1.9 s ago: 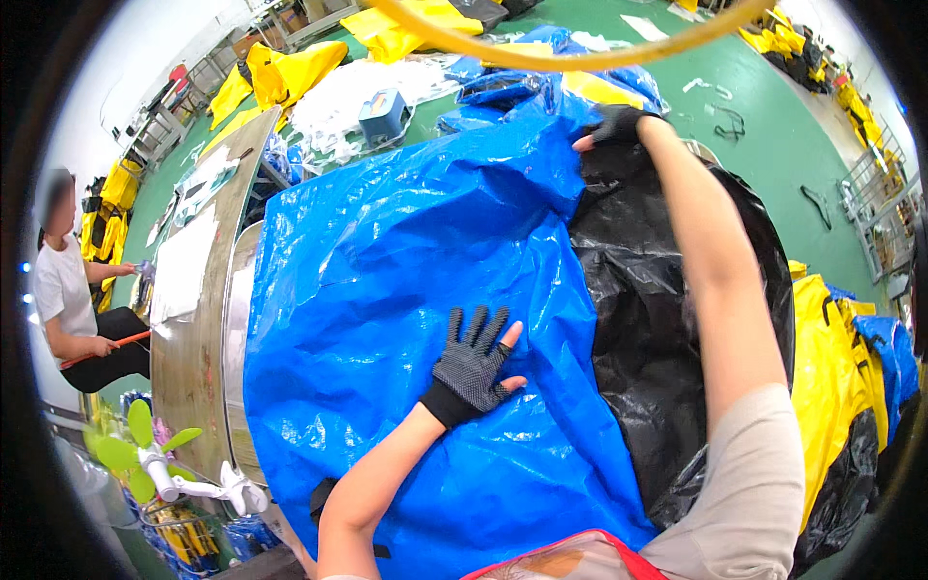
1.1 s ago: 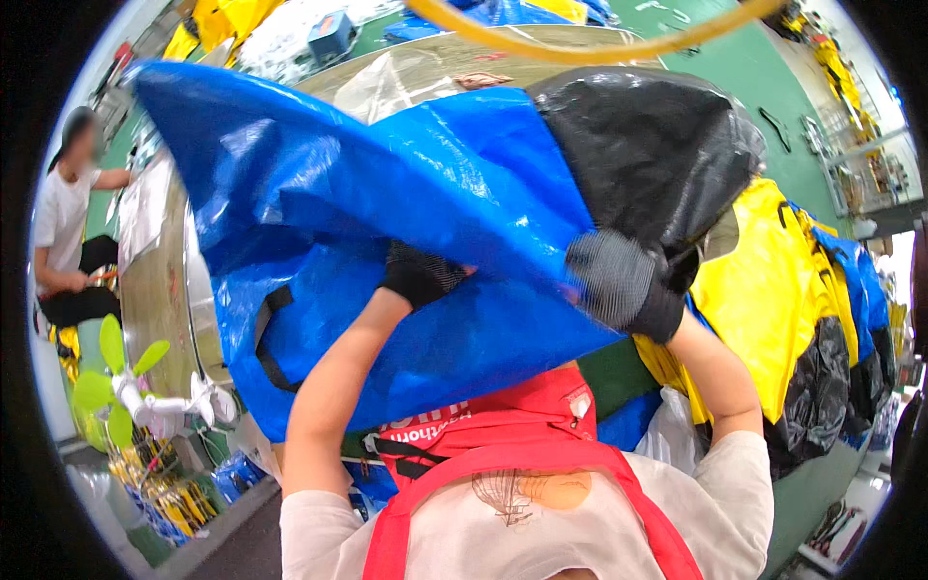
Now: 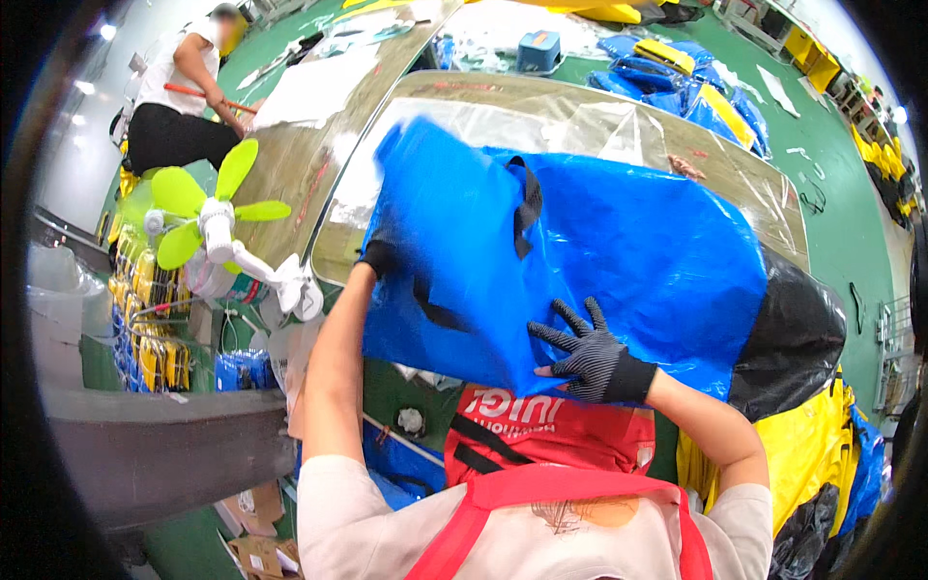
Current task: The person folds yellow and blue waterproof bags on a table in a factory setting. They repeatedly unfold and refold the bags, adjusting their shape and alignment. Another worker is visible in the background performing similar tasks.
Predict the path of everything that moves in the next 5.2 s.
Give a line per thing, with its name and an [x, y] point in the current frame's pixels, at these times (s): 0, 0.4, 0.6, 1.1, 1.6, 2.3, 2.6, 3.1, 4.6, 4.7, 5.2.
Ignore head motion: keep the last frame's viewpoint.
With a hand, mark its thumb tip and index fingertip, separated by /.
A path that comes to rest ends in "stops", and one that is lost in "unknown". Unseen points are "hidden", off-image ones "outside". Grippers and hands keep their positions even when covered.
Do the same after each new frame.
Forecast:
blue and black waterproof bag: [594, 275] [586, 278] [578, 285] [603, 290] [631, 304] [616, 318] [692, 301] [726, 312] [635, 268] [629, 260] [617, 251]
left hand: [417, 231]/[416, 204] [364, 204]/[374, 206] [357, 194]/[365, 201] [377, 182]/[358, 172] [415, 156]/[399, 132] [510, 189]/[502, 156] [693, 304]/[709, 260] [708, 420]/[751, 383] [585, 377]/[577, 341] [486, 327]/[490, 301] [383, 235]/[371, 254]
right hand: [563, 381]/[548, 357] [578, 368]/[569, 332] [790, 249]/[794, 236] [767, 269]/[779, 266] [789, 283]/[796, 277] [808, 281]/[806, 263] [750, 290]/[762, 258] [777, 341]/[776, 331] [692, 385]/[714, 341] [695, 382]/[712, 345] [721, 373]/[716, 359]

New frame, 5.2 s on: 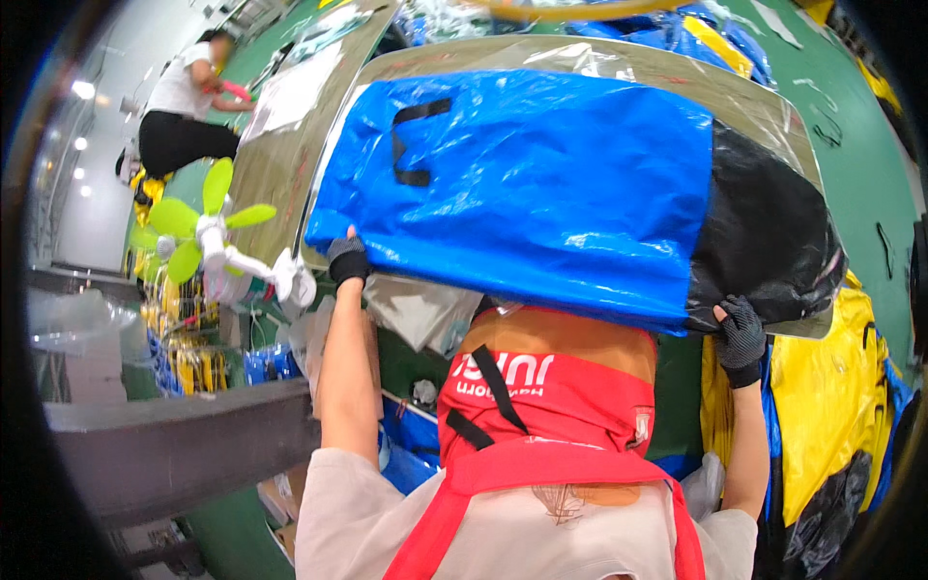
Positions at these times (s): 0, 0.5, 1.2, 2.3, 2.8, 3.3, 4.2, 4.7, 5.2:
blue and black waterproof bag: [580, 196] [641, 200] [651, 208] [626, 220] [579, 213] [565, 205] [671, 241] [683, 242] [659, 229]
left hand: [357, 222]/[352, 242] [515, 160]/[513, 119] [719, 213]/[738, 185] [568, 249]/[590, 236] [328, 205]/[333, 189] [328, 193]/[326, 186] [669, 276]/[689, 226] [664, 272]/[683, 220] [719, 258]/[733, 214]
right hand: [723, 321]/[714, 305] [692, 336]/[688, 314] [697, 345]/[694, 324] [754, 209]/[763, 222] [768, 229]/[774, 233] [776, 230]/[781, 237] [826, 268]/[831, 252] [811, 281]/[812, 278] [827, 268]/[839, 268]

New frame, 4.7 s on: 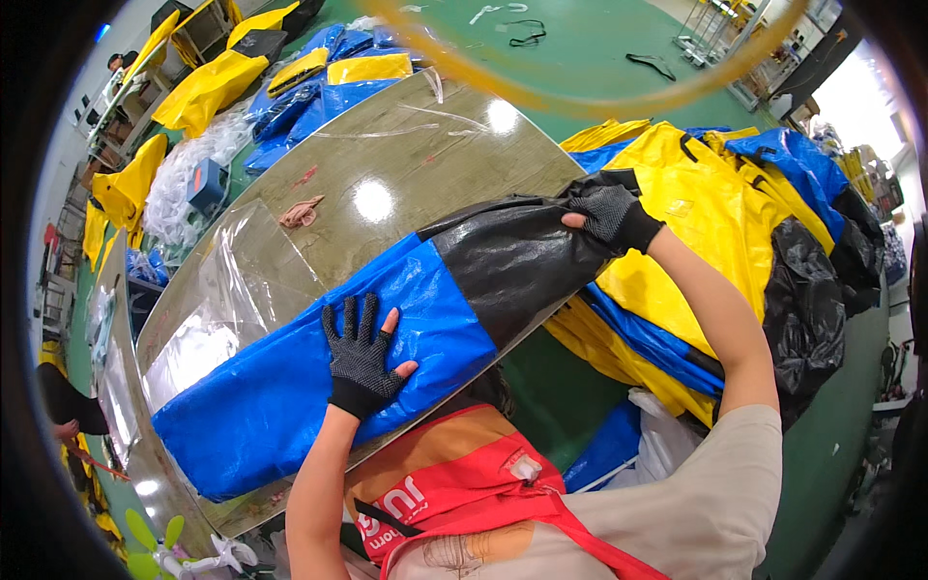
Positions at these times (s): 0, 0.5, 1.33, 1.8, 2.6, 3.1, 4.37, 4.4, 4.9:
blue and black waterproof bag: [406, 326] [377, 338] [300, 416] [279, 425] [312, 384] [325, 362] [436, 418] [436, 421] [468, 404]
left hand: [415, 362]/[392, 307] [450, 303]/[431, 253] [314, 418]/[303, 383] [281, 407]/[261, 378] [273, 391]/[247, 346] [354, 312]/[321, 281] [418, 451]/[351, 428] [419, 452]/[356, 432] [308, 218]/[297, 209]
right hand: [566, 218]/[569, 207] [570, 192]/[586, 175] [376, 391]/[346, 387] [292, 460]/[268, 416] [282, 431]/[267, 406] [352, 489]/[333, 466] [503, 445]/[499, 407] [502, 458]/[499, 416] [534, 434]/[529, 396]

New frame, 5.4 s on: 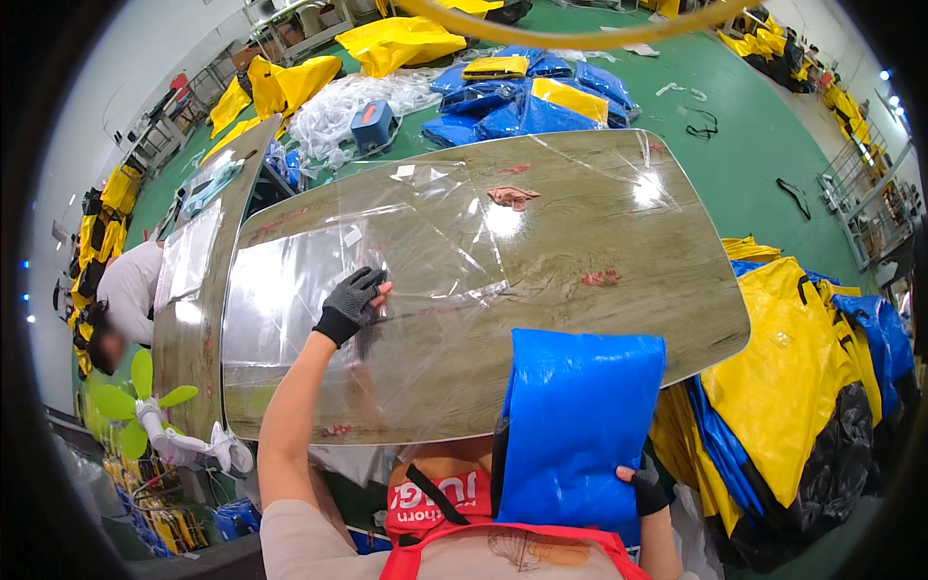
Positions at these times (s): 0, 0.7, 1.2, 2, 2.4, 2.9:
blue and black waterproof bag: [580, 428] [590, 412] [530, 428] [448, 451] [450, 446] [441, 450]
clear plastic packaging bag: [406, 261] [407, 326] [393, 333] [419, 305] [419, 296] [418, 316]
left hand: [381, 296]/[386, 284] [462, 361]/[457, 330] [426, 361]/[439, 340] [411, 409]/[401, 376] [415, 404]/[401, 371] [375, 412]/[355, 364]
right hand: [619, 471]/[620, 439] [652, 436]/[640, 410] [593, 449]/[586, 420] [510, 358]/[510, 361] [525, 368]/[528, 372] [483, 390]/[488, 359]

